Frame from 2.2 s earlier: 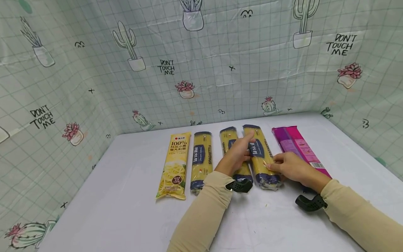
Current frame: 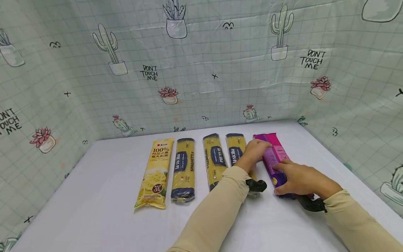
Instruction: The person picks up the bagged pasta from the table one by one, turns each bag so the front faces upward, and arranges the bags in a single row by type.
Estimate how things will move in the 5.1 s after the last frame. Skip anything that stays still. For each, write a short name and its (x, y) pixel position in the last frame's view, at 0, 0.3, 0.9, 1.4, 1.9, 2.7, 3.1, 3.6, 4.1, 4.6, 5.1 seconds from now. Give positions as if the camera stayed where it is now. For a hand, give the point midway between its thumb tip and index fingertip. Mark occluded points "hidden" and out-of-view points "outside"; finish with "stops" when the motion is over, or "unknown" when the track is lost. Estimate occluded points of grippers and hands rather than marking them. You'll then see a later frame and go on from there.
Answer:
pink and purple pasta bag: (276, 162) (276, 161) (274, 160) (268, 152) (263, 149) (259, 146) (265, 143) (265, 146) (263, 146) (265, 148) (267, 146)
left hand: (271, 143) (266, 140) (266, 142) (269, 142) (260, 141) (259, 137) (261, 125) (258, 128) (258, 130) (260, 130) (255, 132)
right hand: (273, 179) (270, 178) (269, 170) (269, 160) (263, 161) (265, 158) (270, 152) (273, 151) (277, 150) (271, 151) (276, 147)

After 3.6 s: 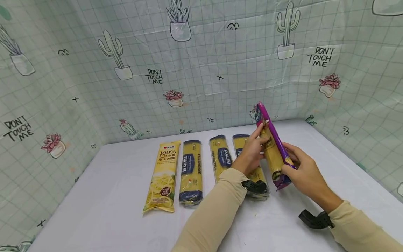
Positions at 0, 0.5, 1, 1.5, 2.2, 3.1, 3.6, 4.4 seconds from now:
pink and purple pasta bag: (273, 147) (271, 148) (273, 149) (275, 147) (279, 152) (279, 158) (280, 160) (279, 163)
left hand: (265, 129) (265, 130) (268, 130) (262, 133) (267, 140) (271, 146) (271, 144) (275, 144)
right hand: (281, 152) (286, 151) (279, 153) (284, 148) (286, 154) (286, 160) (287, 161) (284, 164)

